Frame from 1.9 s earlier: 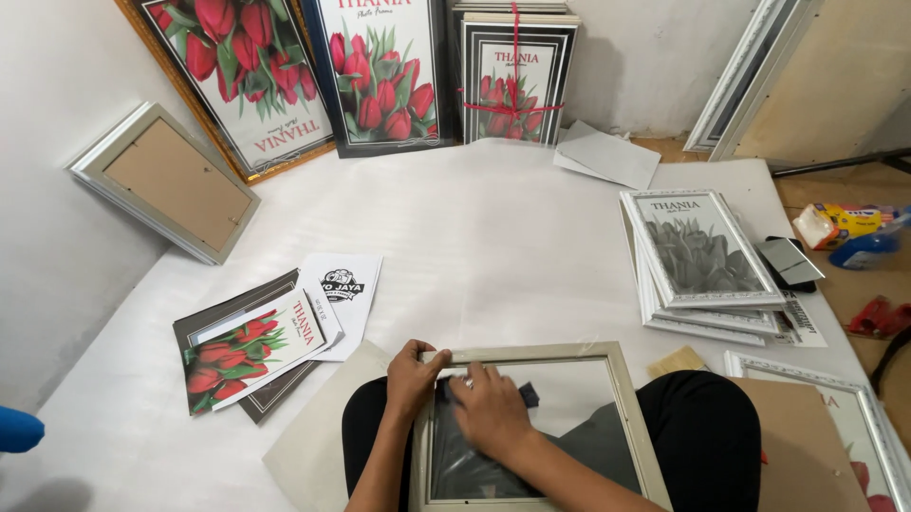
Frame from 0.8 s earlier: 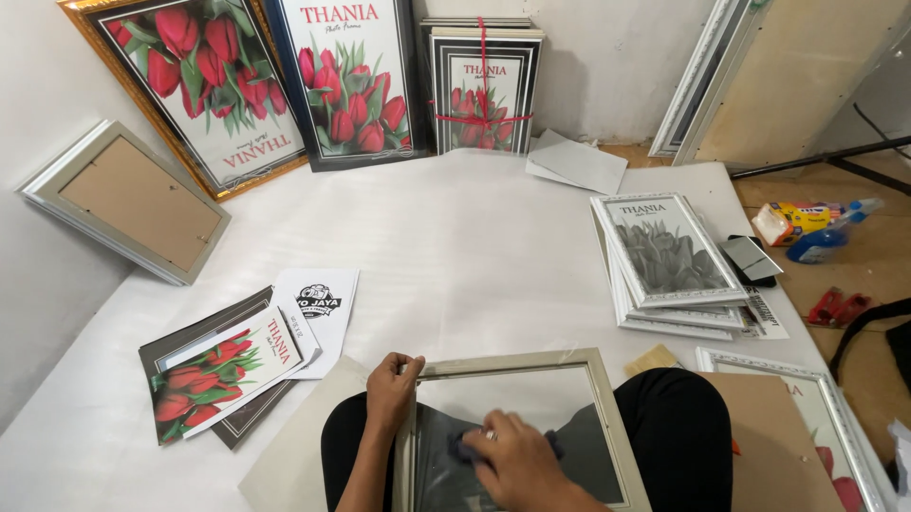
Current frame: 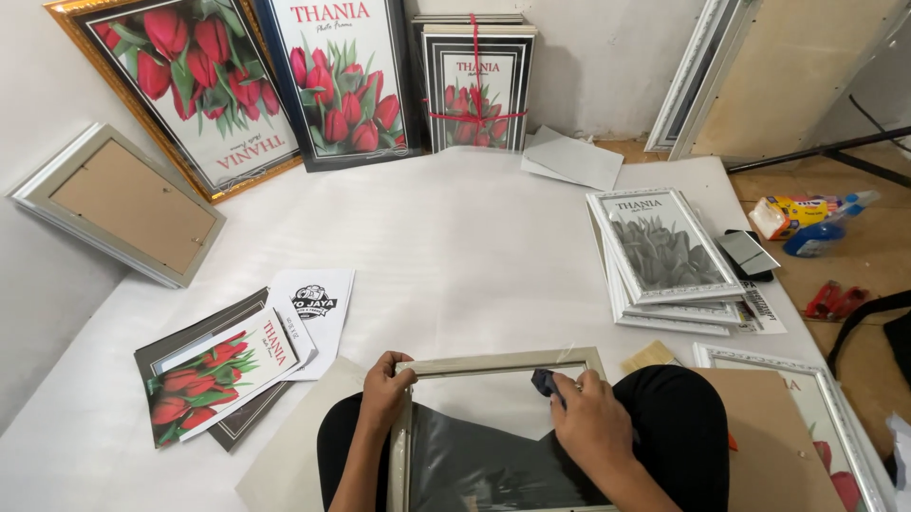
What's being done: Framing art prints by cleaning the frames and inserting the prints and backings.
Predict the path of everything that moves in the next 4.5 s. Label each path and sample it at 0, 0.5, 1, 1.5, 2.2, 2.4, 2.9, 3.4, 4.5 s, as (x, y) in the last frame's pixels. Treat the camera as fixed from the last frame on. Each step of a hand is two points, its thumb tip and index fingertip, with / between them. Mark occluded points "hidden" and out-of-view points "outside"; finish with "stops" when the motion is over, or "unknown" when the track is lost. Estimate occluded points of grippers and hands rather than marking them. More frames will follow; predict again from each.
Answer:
dark cleaning cloth: (552, 387) (462, 444) (447, 432) (463, 407) (466, 450) (465, 405) (466, 400) (469, 393) (538, 464)
right hand: (552, 404)/(555, 381) (461, 466)/(442, 449) (427, 459)/(429, 445) (435, 421)/(424, 403) (429, 508)/(414, 507) (425, 444)/(411, 448) (426, 426)/(419, 421) (439, 404)/(434, 404) (457, 450)/(462, 458)

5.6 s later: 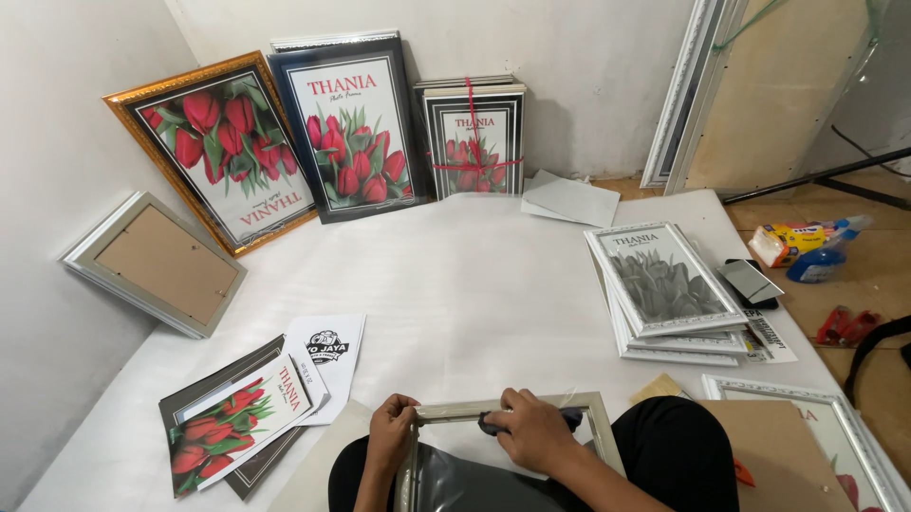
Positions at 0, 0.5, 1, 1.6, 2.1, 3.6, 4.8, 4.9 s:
dark cleaning cloth: (527, 421) (530, 426) (572, 494) (538, 490) (538, 490) (523, 417) (501, 499) (501, 499)
left hand: (412, 411)/(420, 410) (413, 409)/(422, 408) (415, 410)/(425, 408) (412, 414)/(422, 411) (407, 413)/(414, 407) (513, 449)/(510, 432) (421, 403)/(402, 440) (420, 403)/(403, 441)
right hand: (503, 437)/(491, 430) (520, 456)/(503, 448) outside (537, 509)/(534, 463) (576, 387)/(586, 375) (580, 368)/(578, 388) (573, 366)/(576, 372) (540, 394)/(555, 370)

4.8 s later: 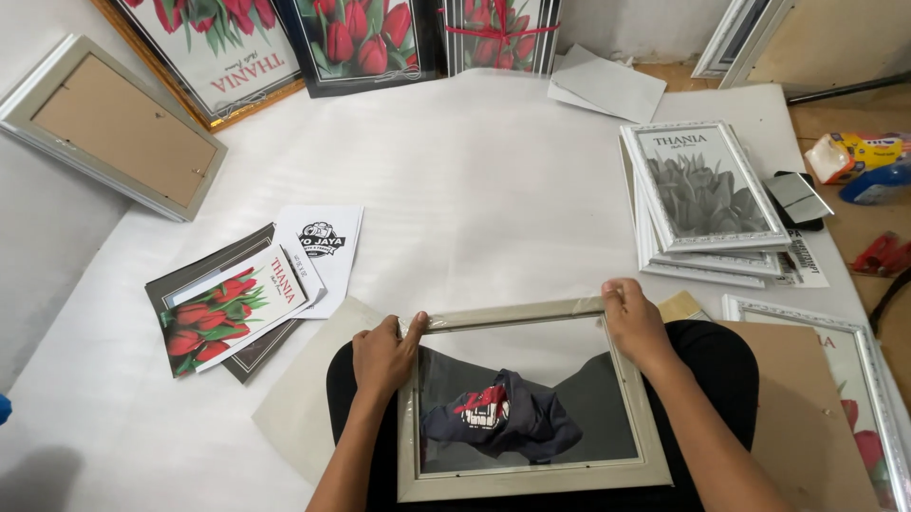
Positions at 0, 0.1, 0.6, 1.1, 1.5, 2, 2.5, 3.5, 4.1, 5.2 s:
beige picture frame with glass: (524, 397) (525, 399) (525, 400) (525, 407) (520, 411) (520, 413) (527, 421) (525, 406) (521, 385) (524, 406)
dark cleaning cloth: (504, 418) (504, 418) (478, 363) (496, 390) (522, 351) (543, 433) (543, 433) (543, 433) (543, 433) (494, 382)
left hand: (425, 317)/(403, 350) (423, 316)/(404, 351) (433, 326)/(406, 357) (436, 329)/(408, 360) (435, 330)/(406, 363) (434, 329)/(402, 363) (415, 327)/(403, 356) outside/(552, 461) (530, 485)/(518, 459) (427, 355)/(411, 384)
right hand: (599, 290)/(599, 294) (560, 319)/(579, 293) (473, 377)/(450, 342) (501, 416)/(490, 388) (525, 367)/(519, 333) (536, 407)/(570, 336) (602, 324)/(619, 313) (611, 319)/(620, 305) (627, 317)/(634, 303) (507, 405)/(490, 380)

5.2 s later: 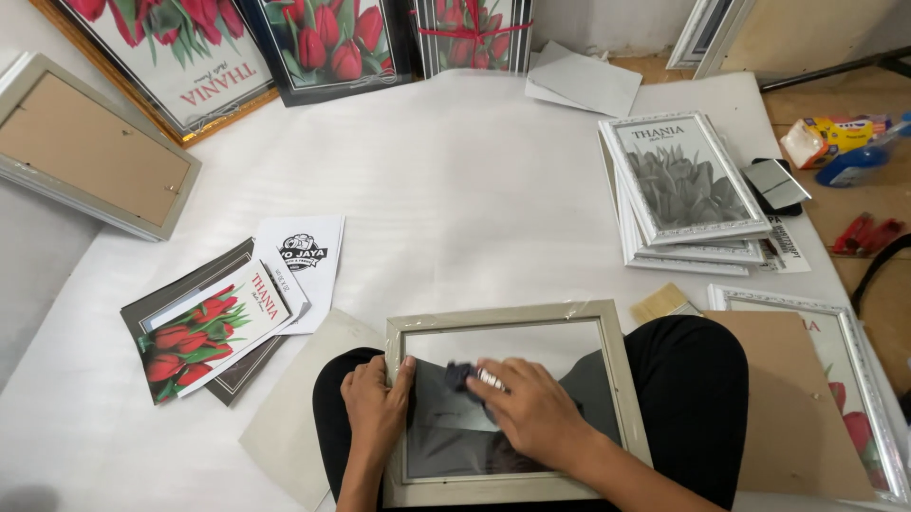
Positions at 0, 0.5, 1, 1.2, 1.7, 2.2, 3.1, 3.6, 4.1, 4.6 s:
dark cleaning cloth: (477, 384) (524, 342) (556, 337) (506, 435) (447, 368) (429, 371) (421, 396) (414, 359) (470, 367) (489, 428)
left hand: (410, 358)/(396, 389) (412, 355)/(400, 378) (411, 356)/(397, 384) (410, 355)/(398, 385) (407, 354)/(401, 385) (390, 349)/(401, 380) (386, 348)/(398, 372) (388, 349)/(397, 377) (412, 357)/(396, 382) (415, 357)/(399, 378)
right hand: (495, 402)/(475, 379) (527, 371)/(517, 341) (545, 385)/(544, 376) (502, 444)/(479, 425) (456, 388)/(443, 356) (428, 387)/(430, 370) (431, 404)/(426, 394) (417, 373)/(415, 358) (481, 396)/(469, 370) (512, 442)/(491, 418)

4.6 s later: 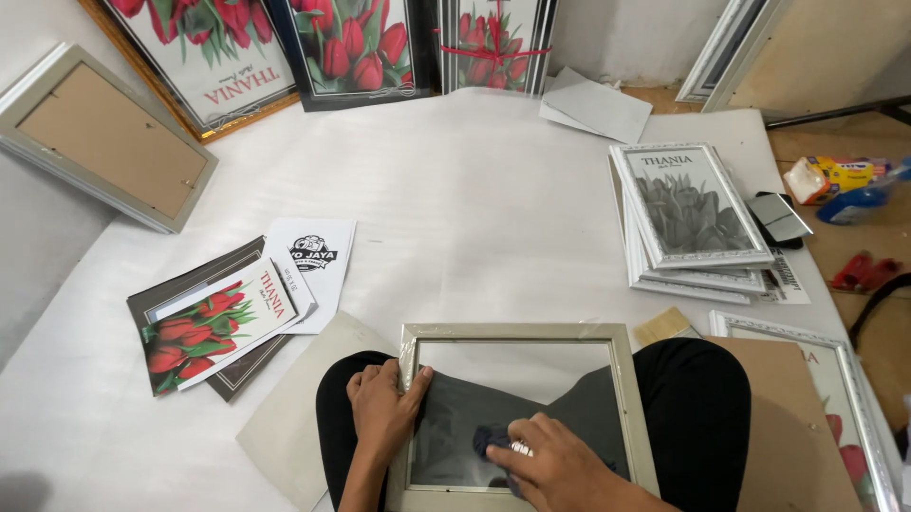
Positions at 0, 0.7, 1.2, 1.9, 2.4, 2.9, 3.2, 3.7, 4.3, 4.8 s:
dark cleaning cloth: (501, 444) (508, 425) (441, 420) (485, 428) (536, 406) (547, 394) (545, 382) (543, 403) (530, 427) (544, 412)
right hand: (518, 463)/(499, 436) (518, 452)/(507, 427) (451, 440)/(428, 416) (517, 457)/(490, 410) (568, 462)/(548, 419) (588, 439)/(577, 405) (592, 418)/(580, 388) (578, 423)/(573, 384) (530, 465)/(559, 413) (568, 411)/(603, 372)

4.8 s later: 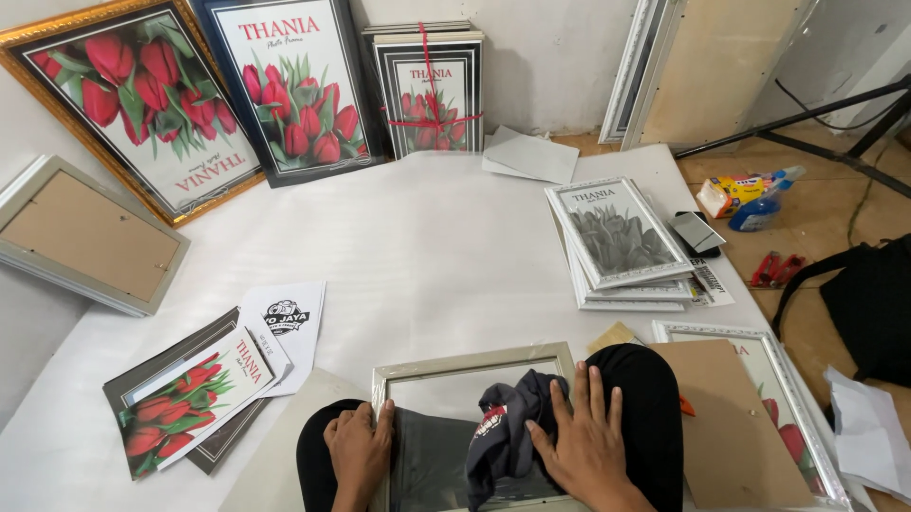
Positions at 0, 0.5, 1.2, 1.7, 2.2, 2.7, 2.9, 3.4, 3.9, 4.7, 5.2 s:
dark cleaning cloth: (512, 432) (512, 430) (516, 437) (509, 427) (488, 468) (451, 485) (433, 463) (472, 470) (637, 392) stops
wide paintbrush: (613, 337) (613, 337) (613, 337) (613, 337) (613, 337) (613, 337) (613, 337) (613, 337) (613, 337) (689, 301) (758, 268)
left hand: (388, 403)/(381, 433) (387, 402)/(382, 433) (389, 402)/(383, 429) (388, 401)/(382, 431) (391, 400)/(382, 429) (390, 400)/(381, 429) (388, 402)/(383, 428) (387, 401)/(382, 433) (387, 402)/(381, 427) (382, 398)/(376, 414) (383, 397)/(379, 418)
right hand: (533, 428)/(559, 386) (532, 423)/(559, 387) (546, 444)/(563, 415) (528, 399)/(539, 374) (520, 464)/(529, 429) (446, 508)/(475, 451) (417, 463)/(450, 410) (482, 464)/(465, 451) (634, 370)/(650, 343) (688, 382)/(685, 396) (802, 275)/(782, 265)

